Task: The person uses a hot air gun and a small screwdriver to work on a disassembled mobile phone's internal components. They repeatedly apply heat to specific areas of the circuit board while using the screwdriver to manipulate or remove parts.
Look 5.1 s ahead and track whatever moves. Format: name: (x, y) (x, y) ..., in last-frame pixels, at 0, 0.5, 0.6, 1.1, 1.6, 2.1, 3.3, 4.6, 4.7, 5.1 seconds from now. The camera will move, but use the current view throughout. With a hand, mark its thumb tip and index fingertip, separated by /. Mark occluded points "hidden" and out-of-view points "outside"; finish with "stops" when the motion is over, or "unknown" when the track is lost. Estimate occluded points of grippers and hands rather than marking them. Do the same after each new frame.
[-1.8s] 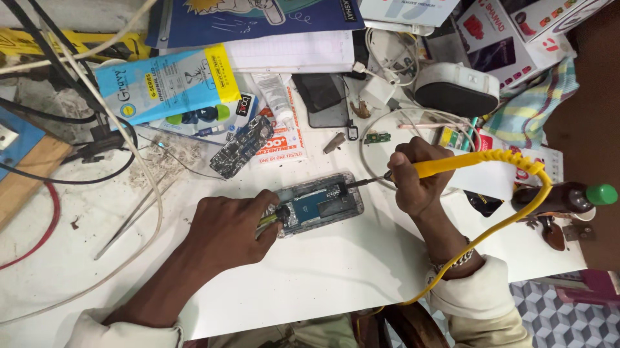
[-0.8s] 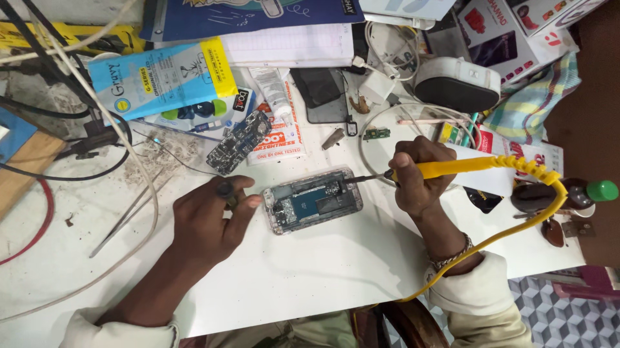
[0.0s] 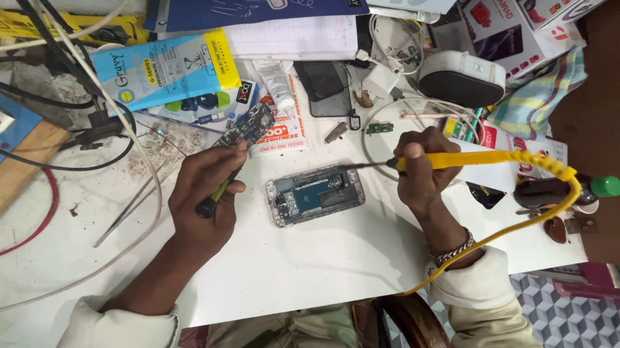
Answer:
yellow soldering iron: (434, 160) (449, 146) (453, 143) (462, 150) (458, 143) (444, 147) (418, 146) (413, 145) (413, 144) (409, 152)
black and green screwdriver: (220, 191) (224, 193) (225, 194) (242, 181) (222, 190) (253, 196) (253, 187) (257, 186) (258, 186) (260, 191)
left hand: (230, 179)/(242, 153) (244, 182)/(244, 160) (240, 184)/(243, 165) (242, 181)/(242, 170) (239, 192)/(221, 182) (265, 199)/(251, 189) (265, 193)/(255, 182) (265, 192)/(261, 177) (265, 192)/(262, 177) (268, 197)/(265, 183)
right hand: (415, 144)/(411, 156) (438, 161)/(453, 118) (440, 161)/(457, 119) (485, 152)/(442, 139) (500, 130)/(443, 140) (477, 132)/(437, 140) (409, 137)/(387, 153) (395, 136)/(379, 153) (395, 137)/(378, 154) (387, 144)/(376, 157)

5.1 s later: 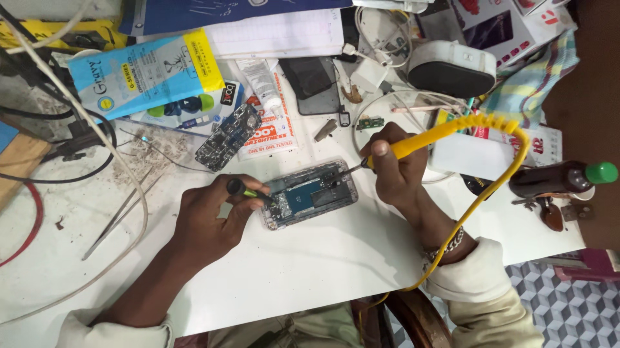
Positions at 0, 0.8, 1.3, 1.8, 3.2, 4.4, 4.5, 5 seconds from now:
yellow soldering iron: (402, 148) (406, 154) (418, 157) (423, 156) (428, 162) (427, 157) stops
black and green screwdriver: (251, 193) (240, 195) (241, 199) (238, 193) (233, 199) (238, 192) (237, 191) (259, 200)
left hand: (260, 199)/(256, 185) (248, 199)/(242, 184) (255, 202)/(238, 188) (250, 195)/(239, 183) (250, 204)/(225, 189) (244, 193)/(238, 187) (242, 192)/(238, 184) (261, 202)/(264, 193)
right hand: (379, 141)/(369, 154) (371, 148)/(378, 162) (403, 148)/(381, 157) (409, 145)/(383, 152) (419, 151)/(386, 154) stops

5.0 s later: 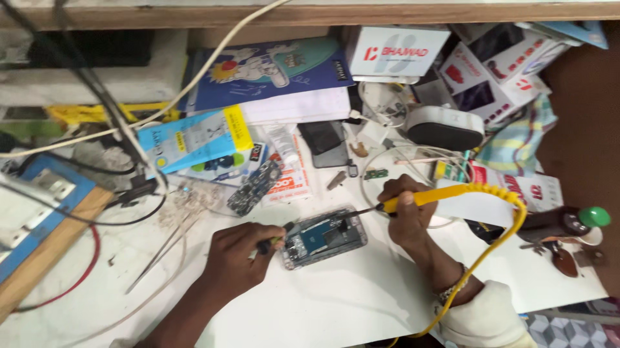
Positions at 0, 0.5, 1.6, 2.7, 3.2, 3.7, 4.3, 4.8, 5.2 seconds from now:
yellow soldering iron: (415, 199) (406, 193) (410, 195) (409, 191) (438, 176) (426, 190) (425, 189) (425, 189) (420, 188)
black and green screwdriver: (275, 239) (266, 225) (268, 231) (264, 234) (253, 228) (250, 229) (223, 196) (228, 222) (249, 218)
loose dark circuit board: (255, 188) (255, 188) (255, 188) (255, 188) (255, 188) (255, 188) (253, 182) (256, 199) (250, 201)
left hand: (276, 241)/(280, 232) (267, 230)/(271, 219) (261, 233)/(272, 225) (269, 237)/(268, 228) (258, 229)/(256, 221) (253, 229)/(250, 225) (202, 193)/(212, 187) (231, 221)/(238, 206) (243, 226)/(259, 209)
right hand: (408, 192)/(384, 196) (406, 186)/(385, 191) (401, 187)/(380, 193) (396, 180)/(383, 195) (428, 182)/(433, 154) (438, 190)/(403, 188) (438, 190)/(401, 186) stops

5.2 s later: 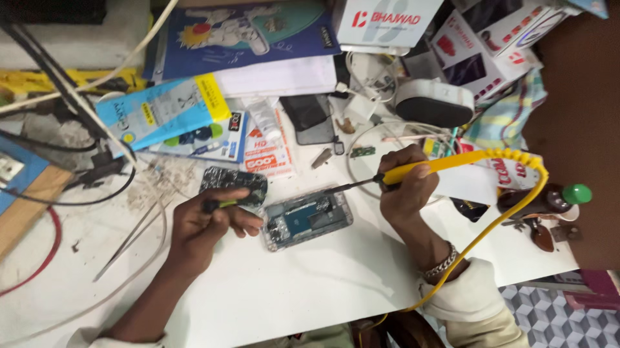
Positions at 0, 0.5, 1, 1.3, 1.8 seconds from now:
yellow soldering iron: (415, 170) (394, 173) (390, 167) stops
black and green screwdriver: (231, 203) (239, 206) (246, 208) stops
left hand: (225, 212)/(242, 193) (227, 203)/(250, 202) (233, 207)/(260, 202) (234, 205)/(256, 205) (236, 205)/(253, 207)
right hand: (431, 170)/(392, 166) (402, 170)/(371, 173) (385, 163)/(361, 173) stops

